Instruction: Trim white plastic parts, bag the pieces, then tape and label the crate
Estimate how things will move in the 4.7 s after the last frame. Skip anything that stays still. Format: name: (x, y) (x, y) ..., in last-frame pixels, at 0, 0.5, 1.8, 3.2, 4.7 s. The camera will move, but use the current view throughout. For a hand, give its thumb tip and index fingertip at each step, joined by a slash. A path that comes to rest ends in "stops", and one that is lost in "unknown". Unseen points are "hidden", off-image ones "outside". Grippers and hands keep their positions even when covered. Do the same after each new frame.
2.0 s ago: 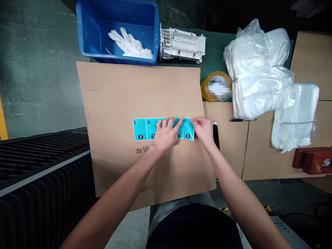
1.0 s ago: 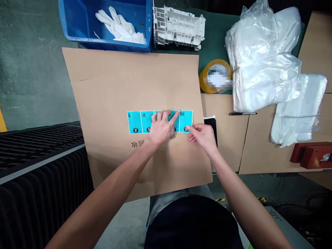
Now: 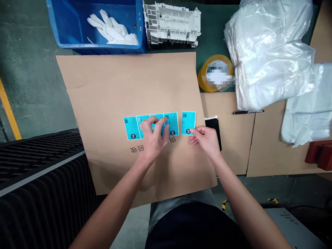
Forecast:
single turquoise label: (189, 123) (200, 130) (181, 129) (174, 136) outside
strip of turquoise labels: (151, 126) (151, 126) (151, 126) (96, 11) hidden
left hand: (166, 126)/(165, 119) (150, 137)/(122, 128) (81, 112)/(67, 109) (51, 0)/outside outside
right hand: (189, 128)/(191, 134) (202, 139)/(201, 142) (181, 137)/(182, 140) (175, 146)/(174, 147) outside

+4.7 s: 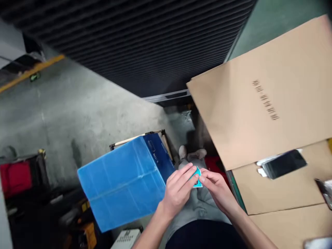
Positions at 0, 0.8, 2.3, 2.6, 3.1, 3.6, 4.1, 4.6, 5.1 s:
single turquoise label: (197, 178) outside (107, 212) (107, 211) (105, 233) (120, 222) (118, 224) (115, 227) (116, 223)
large blue crate: (126, 183) (126, 183) (129, 181) (130, 181) (107, 205) (115, 199) (112, 201) (111, 205) (112, 201)
piece of clear tape: hidden hidden (83, 242) (83, 242) (83, 242) (97, 231) outside outside (90, 241)
left hand: (193, 182)/(202, 176) outside (99, 216)/(113, 206) (101, 214)/(110, 207) (102, 235)/(107, 229) (118, 227)/(123, 219) (116, 227)/(121, 222) (112, 231)/(118, 223) (115, 227)/(119, 222)
right hand: (200, 177)/(200, 187) (173, 181)/(178, 182) (132, 211)/(138, 194) (132, 211)/(140, 193) (89, 228)/(94, 219) (104, 212)/(107, 213) (89, 225)/(92, 227) (77, 234)/(84, 230) (104, 230)/(108, 226)

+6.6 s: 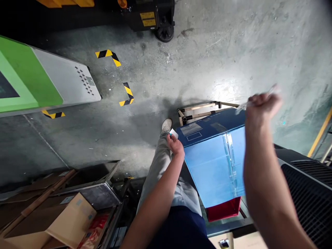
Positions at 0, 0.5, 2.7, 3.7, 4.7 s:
single turquoise label: (173, 133) (172, 132) (172, 133) (178, 126) (192, 128)
large blue crate: (220, 156) (222, 151) (222, 152) (223, 153) (227, 153)
piece of clear tape: (257, 100) (219, 117) (196, 126) (194, 131) (241, 144)
left hand: (170, 134)/(171, 133) (170, 133)/(173, 133) (172, 133)/(174, 132) (175, 124)/(176, 123) (205, 128)/(196, 128)
right hand: (256, 87)/(236, 88) (201, 116)/(204, 121) (181, 135)/(186, 133) (192, 135)/(191, 134) (241, 142)/(239, 140)

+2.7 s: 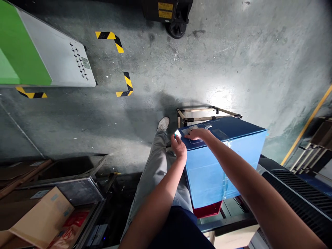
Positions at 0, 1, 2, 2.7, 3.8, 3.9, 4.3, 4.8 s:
single turquoise label: (177, 134) (185, 128) (197, 132) (210, 141) hidden hidden hidden hidden
large blue crate: (222, 158) (223, 160) (226, 159) (204, 155) (204, 155) (204, 155) hidden hidden
piece of clear tape: (200, 130) (197, 135) (240, 152) (245, 181) outside outside outside outside
left hand: (176, 135)/(177, 134) (182, 126)/(182, 124) (209, 133)/(198, 132) (216, 165)/(217, 162) outside outside outside outside
right hand: (184, 137)/(188, 135) (196, 139)/(193, 137) (241, 151)/(238, 148) (254, 176)/(251, 175) outside outside outside outside

